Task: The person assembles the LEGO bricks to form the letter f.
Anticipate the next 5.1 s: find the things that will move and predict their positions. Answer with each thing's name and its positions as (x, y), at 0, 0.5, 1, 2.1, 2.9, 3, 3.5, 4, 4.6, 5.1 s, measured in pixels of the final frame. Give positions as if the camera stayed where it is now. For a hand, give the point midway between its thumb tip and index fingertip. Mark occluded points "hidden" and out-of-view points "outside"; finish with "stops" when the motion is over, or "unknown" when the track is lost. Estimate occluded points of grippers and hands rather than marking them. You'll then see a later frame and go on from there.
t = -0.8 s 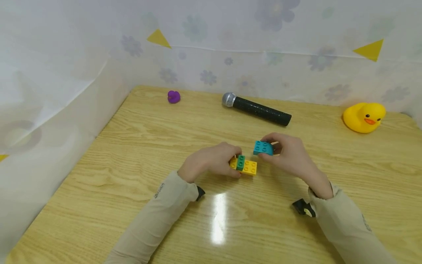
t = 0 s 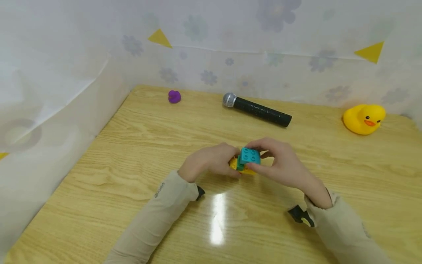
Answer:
teal curved LEGO brick: (250, 156) (248, 160) (248, 160) (250, 162) (251, 156) (251, 155) (250, 154) (251, 148) (255, 132) (253, 135)
yellow, green and red LEGO stack: (241, 167) (238, 168) (237, 167) (239, 168) (242, 165) (242, 164) (241, 164) (243, 159) (247, 146) (246, 149)
left hand: (242, 170) (242, 171) (242, 171) (244, 171) (241, 164) (241, 163) (239, 162) (242, 155) (246, 145) (244, 150)
right hand: (249, 159) (246, 161) (246, 161) (248, 163) (253, 163) (253, 165) (254, 166) (255, 160) (262, 145) (260, 148)

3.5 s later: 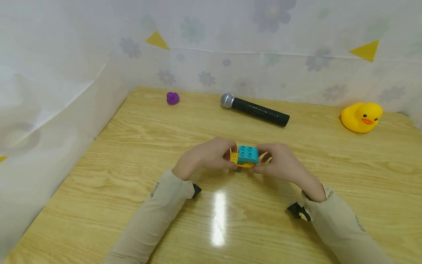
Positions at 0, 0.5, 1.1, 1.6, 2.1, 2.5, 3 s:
teal curved LEGO brick: (248, 154) (249, 148) (252, 131) (250, 135) (249, 142) (248, 147) (249, 148)
yellow, green and red LEGO stack: (239, 164) (241, 159) (245, 146) (244, 149) (243, 155) (242, 160) (244, 161)
left hand: (238, 162) (240, 154) (244, 144) (242, 149) (241, 152) (239, 158) (238, 155)
right hand: (252, 166) (254, 159) (260, 144) (258, 147) (256, 153) (255, 158) (257, 159)

